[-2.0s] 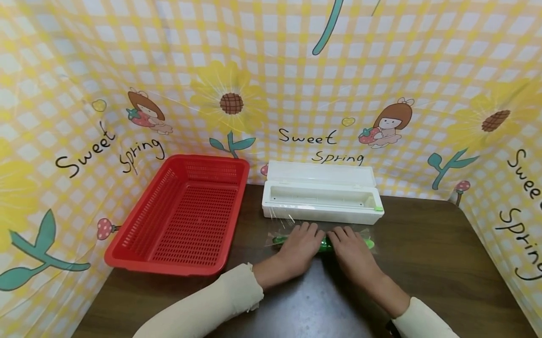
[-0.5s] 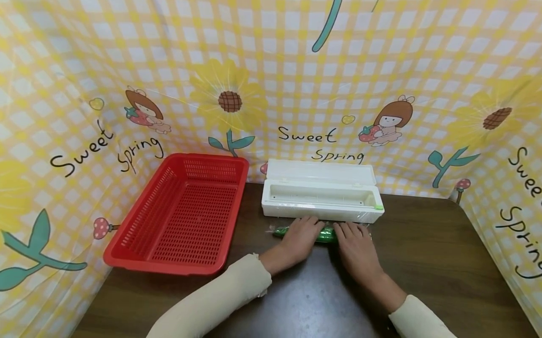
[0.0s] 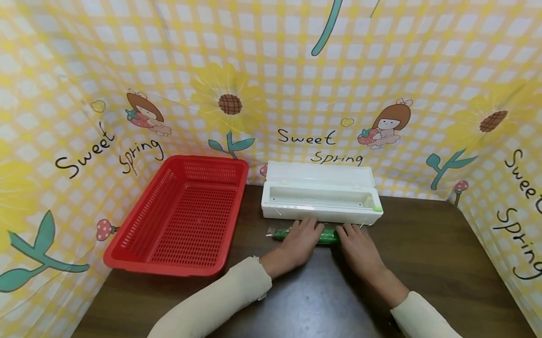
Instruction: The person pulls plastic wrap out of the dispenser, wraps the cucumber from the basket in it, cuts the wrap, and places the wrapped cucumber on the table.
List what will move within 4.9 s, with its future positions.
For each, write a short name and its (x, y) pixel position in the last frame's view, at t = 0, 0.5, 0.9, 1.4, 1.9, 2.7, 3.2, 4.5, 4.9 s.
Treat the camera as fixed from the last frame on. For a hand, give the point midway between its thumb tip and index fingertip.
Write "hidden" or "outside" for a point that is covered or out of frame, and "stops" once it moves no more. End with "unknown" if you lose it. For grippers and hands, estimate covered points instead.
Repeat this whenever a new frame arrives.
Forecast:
left hand: (306, 232) (308, 230) (308, 234) (312, 233) (327, 236) (335, 233) (338, 235) (370, 202) (368, 201)
right hand: (331, 234) (330, 235) (336, 237) (340, 239) (341, 239) (346, 237) (361, 225) (362, 208) (362, 207)

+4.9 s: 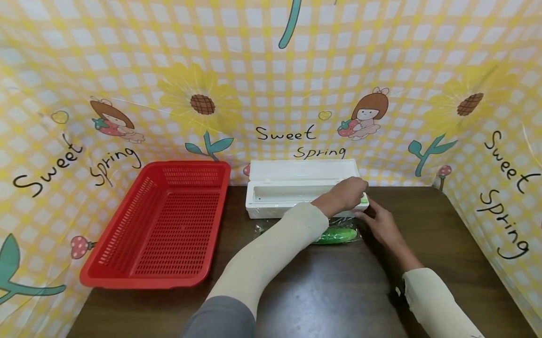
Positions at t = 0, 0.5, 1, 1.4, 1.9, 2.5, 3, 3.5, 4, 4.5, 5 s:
green cucumber in clear plastic wrap: (315, 236) (315, 236) (315, 236) (315, 236) (315, 236) (315, 236) (315, 236) (315, 236) (311, 239) (312, 240) (311, 246)
small green cutter slider: (364, 200) (364, 199) (365, 202) hidden hidden hidden hidden (250, 202) stops
left hand: (353, 194) (354, 196) (354, 203) (350, 203) (317, 200) (247, 202) (264, 201) (249, 216) (251, 213) (256, 221) (254, 239)
right hand: (348, 201) (347, 202) (351, 201) (350, 200) (348, 200) (348, 200) (348, 200) (350, 210) (341, 221) (343, 229) (346, 248)

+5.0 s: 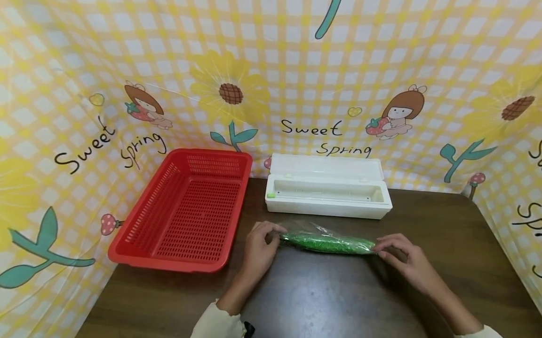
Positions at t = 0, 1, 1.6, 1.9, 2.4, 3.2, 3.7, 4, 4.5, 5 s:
green cucumber in clear plastic wrap: (329, 244) (327, 239) (328, 237) (325, 237) (327, 233) (324, 233) (323, 234) (320, 226) (316, 219) (311, 232)
left hand: (273, 232) (270, 249) (279, 227) (306, 226) (308, 228) (305, 228) (314, 235) (309, 225) (306, 221) (303, 238)
right hand: (366, 249) (361, 263) (358, 234) (336, 235) (333, 233) (329, 239) (327, 236) (343, 212) (342, 221) (343, 237)

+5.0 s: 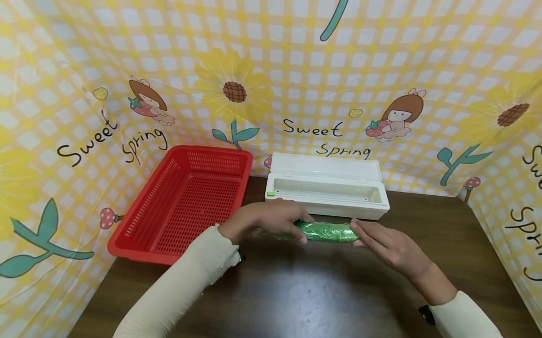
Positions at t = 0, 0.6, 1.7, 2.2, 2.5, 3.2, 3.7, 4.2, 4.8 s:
green cucumber in clear plastic wrap: (310, 231) (310, 223) (311, 219) (312, 226) (313, 226) (317, 224) (330, 223) (331, 228) (333, 223)
left hand: (302, 236) (301, 228) (308, 225) (306, 230) (305, 234) (315, 227) (288, 209) (282, 209) (291, 200)
right hand: (343, 235) (327, 232) (341, 222) (330, 225) (328, 230) (334, 230) (348, 229) (346, 239) (352, 228)

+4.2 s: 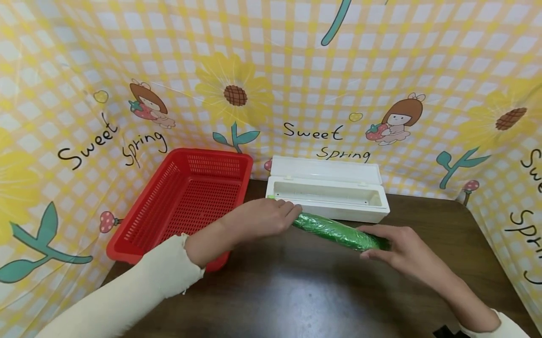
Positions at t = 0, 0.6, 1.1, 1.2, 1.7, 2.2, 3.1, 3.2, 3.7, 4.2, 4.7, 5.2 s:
left hand: (283, 212) (292, 203) (280, 232) (278, 222) (288, 213) (293, 230) (289, 227) (287, 226) (282, 225) (276, 224) (278, 223) (274, 225)
right hand: (347, 242) (353, 231) (349, 232) (348, 236) (348, 240) (345, 230) (347, 225) (346, 228) (351, 225) (349, 236) stops

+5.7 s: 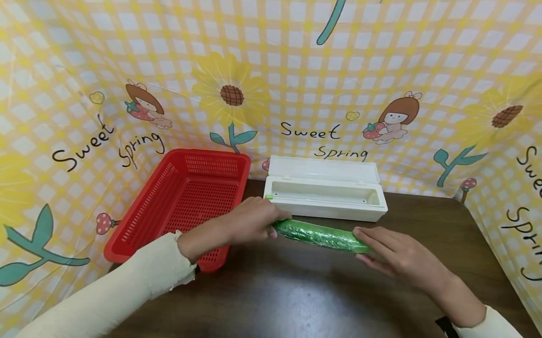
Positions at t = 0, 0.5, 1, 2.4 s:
left hand: (274, 230) (277, 230) (280, 233) (289, 233)
right hand: (346, 242) (347, 231) (348, 245) (339, 240)

